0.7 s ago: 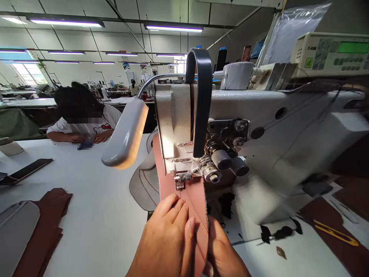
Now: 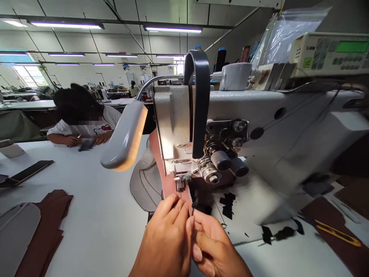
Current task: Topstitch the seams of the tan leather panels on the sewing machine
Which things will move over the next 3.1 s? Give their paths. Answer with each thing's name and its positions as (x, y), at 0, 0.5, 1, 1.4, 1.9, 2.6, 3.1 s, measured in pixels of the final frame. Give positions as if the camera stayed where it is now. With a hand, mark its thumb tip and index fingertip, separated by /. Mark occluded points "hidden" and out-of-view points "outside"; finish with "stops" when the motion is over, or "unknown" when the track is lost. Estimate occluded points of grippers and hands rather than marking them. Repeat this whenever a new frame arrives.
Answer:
tan leather panel: (172, 183) (165, 167) (164, 167) (163, 164) (163, 162) (162, 170) (156, 169)
left hand: (187, 219)/(196, 215) (181, 215)/(190, 201) (167, 211)/(179, 211) (169, 204)/(179, 199) (169, 194)/(178, 193) (170, 196)/(178, 198) (169, 195)/(178, 197)
right hand: (187, 224)/(176, 216) (193, 205)/(189, 197) (192, 198)/(184, 200) (188, 198)/(185, 194) (186, 197)/(185, 184) stops

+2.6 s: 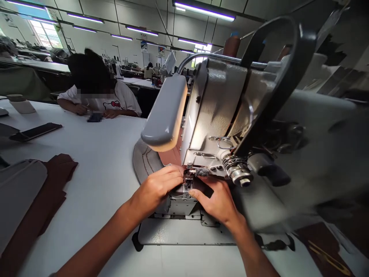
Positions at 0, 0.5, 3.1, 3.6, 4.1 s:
tan leather panel: (171, 158) (166, 155) stops
tan leather panel: hidden hidden outside (216, 260) (199, 227)
left hand: (179, 185)/(186, 188) (180, 184)/(187, 188) outside (218, 255)/(203, 247) (189, 191)/(180, 187)
right hand: (192, 190)/(191, 176) (190, 190)/(191, 176) outside (220, 229)/(223, 218) unknown

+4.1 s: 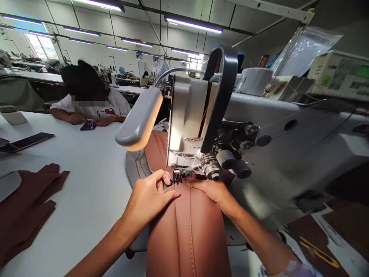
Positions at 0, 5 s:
tan leather panel: (186, 227) (194, 222)
left hand: (176, 193)/(168, 189) (187, 228)/(184, 241)

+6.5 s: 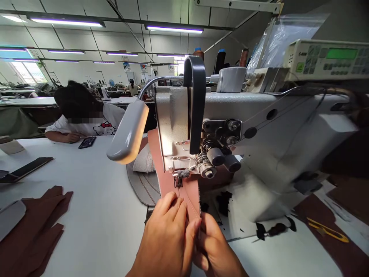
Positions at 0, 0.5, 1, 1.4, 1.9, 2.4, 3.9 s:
tan leather panel: (180, 191) (166, 176) (158, 157) (157, 157) (157, 153) (156, 152) (146, 165)
left hand: (190, 218)/(191, 228) (185, 214)/(192, 216) (174, 206)/(186, 196) (170, 204)/(182, 202) (168, 191)/(177, 196) (170, 191)/(176, 194) (166, 191)/(173, 200)
right hand: (191, 217)/(183, 214) (184, 217)/(174, 208) (193, 201)/(188, 191) (190, 195)/(181, 197) (185, 192)/(186, 183) (183, 193)/(180, 181) (184, 193)/(182, 179)

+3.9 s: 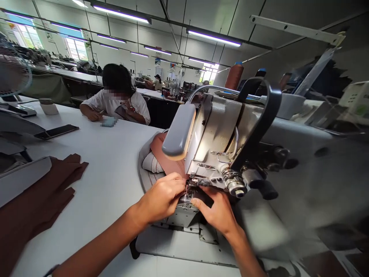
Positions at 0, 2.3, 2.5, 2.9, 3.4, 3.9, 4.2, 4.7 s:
tan leather panel: hidden outside (203, 275) (199, 240) (195, 235) (196, 229) (196, 233) (198, 237)
left hand: (180, 191)/(185, 201) (178, 269)/(174, 263) (203, 265)/(184, 252) (191, 203)/(183, 207) (189, 196)/(183, 190) (187, 194)/(183, 189) (181, 193)/(183, 192) (183, 192)/(183, 192)

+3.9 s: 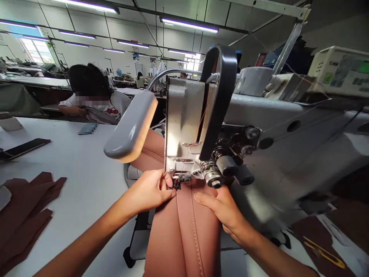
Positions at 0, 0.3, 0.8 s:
tan leather panel: (184, 229) (185, 234) (186, 238)

